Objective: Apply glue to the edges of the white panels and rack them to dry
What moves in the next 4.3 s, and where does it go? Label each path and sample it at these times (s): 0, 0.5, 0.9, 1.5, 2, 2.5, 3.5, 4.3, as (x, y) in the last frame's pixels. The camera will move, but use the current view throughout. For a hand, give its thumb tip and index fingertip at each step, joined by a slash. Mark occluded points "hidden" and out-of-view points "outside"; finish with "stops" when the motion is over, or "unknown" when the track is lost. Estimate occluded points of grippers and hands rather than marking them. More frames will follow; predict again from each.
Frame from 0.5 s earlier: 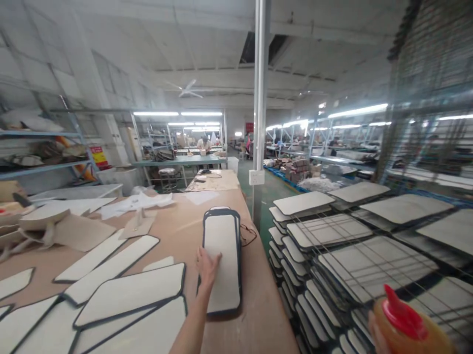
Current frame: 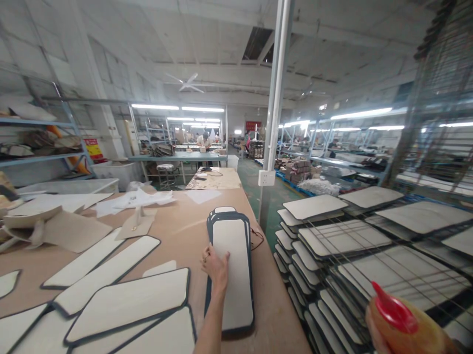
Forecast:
white panel with dark border: (231, 273) (258, 292) outside outside outside outside outside outside
left hand: (223, 251)/(210, 244) (245, 259)/(243, 250) (292, 351)/outside outside outside unknown

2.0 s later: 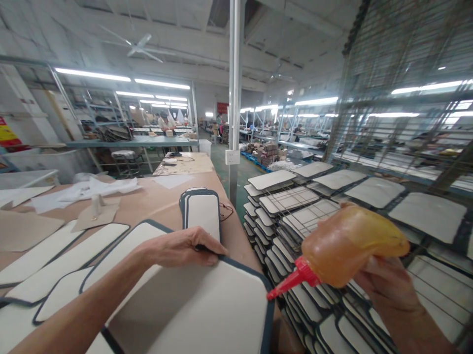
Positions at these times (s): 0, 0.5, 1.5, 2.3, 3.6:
glue bottle with red nozzle: (346, 246) (338, 246) (338, 256) (327, 241) (302, 249)
white panel with dark border: (188, 305) (189, 297) (190, 286) (215, 268) (211, 256)
right hand: (351, 247)/(347, 213) (345, 247)/(344, 215) (344, 258)/(349, 225) (328, 245)/(348, 224) (307, 253)/(311, 219)

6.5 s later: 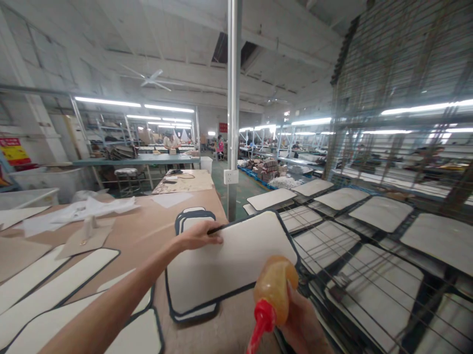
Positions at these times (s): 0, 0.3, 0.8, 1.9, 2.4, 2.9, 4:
glue bottle with red nozzle: (285, 281) (300, 280) (308, 234) (329, 254) (331, 264) (317, 266) (300, 286)
white panel with dark border: (229, 264) (200, 283) (169, 304) (180, 302) (194, 295) (200, 291) (207, 277)
left hand: (222, 242)/(223, 236) (199, 256)/(207, 244) (168, 271)/(188, 258) (172, 270)/(192, 255) (188, 267)/(203, 250) (194, 262)/(205, 245) (200, 241)/(207, 228)

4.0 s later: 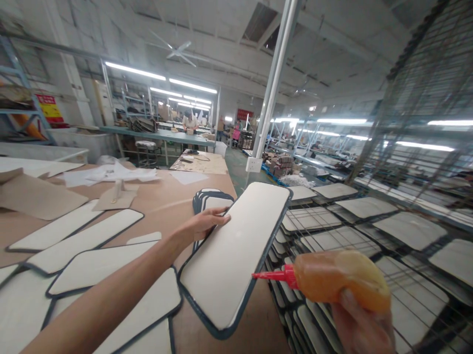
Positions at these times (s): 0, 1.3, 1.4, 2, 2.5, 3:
glue bottle with red nozzle: (336, 278) (337, 233) (343, 236) (344, 236) (328, 228) (330, 240)
white panel with dark border: (236, 252) (245, 250) (245, 253) (246, 251) (245, 248) (243, 246)
left hand: (236, 218)/(236, 209) (245, 223)/(247, 221) (243, 225)/(248, 221) (241, 230)/(246, 210) (239, 230)/(245, 210) (238, 227)/(244, 208)
right hand: (340, 282)/(353, 262) (336, 236)/(360, 225) (342, 239)/(364, 228) (342, 244)/(363, 234) (325, 237)/(346, 226) (330, 247)/(350, 236)

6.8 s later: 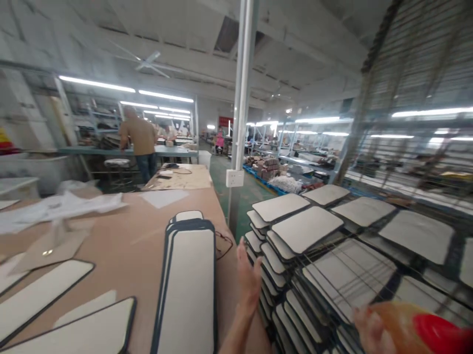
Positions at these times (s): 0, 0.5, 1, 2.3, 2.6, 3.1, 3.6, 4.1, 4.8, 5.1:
glue bottle with red nozzle: hidden hidden (350, 310) outside outside outside outside outside (336, 353) outside
white panel with dark border: (188, 293) (174, 309) outside hidden hidden hidden hidden hidden hidden hidden
left hand: (251, 254)/(238, 237) (194, 256)/(177, 240) (198, 282)/(204, 264) outside outside outside (136, 343)/(162, 331) (146, 317)/(168, 291) (151, 306)/(157, 288) (153, 299)/(155, 283)

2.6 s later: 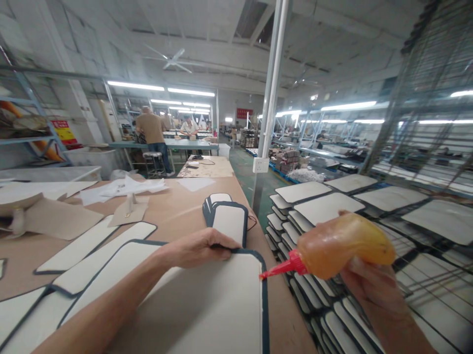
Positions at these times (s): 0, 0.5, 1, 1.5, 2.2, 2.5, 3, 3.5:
glue bottle with red nozzle: (340, 246) (335, 256) (341, 262) (356, 261) (341, 256) (330, 258) (326, 257) (325, 273)
white panel with dark border: (177, 305) (181, 306) (188, 298) (207, 286) (221, 282) (217, 285) (213, 288) (211, 285)
left hand: (232, 258)/(245, 262) (228, 252)/(240, 254) (224, 238)/(233, 239) (224, 232)/(229, 227) (224, 228)/(221, 225) (224, 226)/(220, 222) (220, 224)/(216, 220) (219, 214)/(218, 210)
right hand: (345, 250)/(345, 221) (340, 261)/(334, 231) (346, 269)/(337, 235) (356, 264)/(379, 238) (341, 260)/(358, 233) (334, 261)/(346, 232) (330, 263)/(344, 231) (327, 278)/(334, 238)

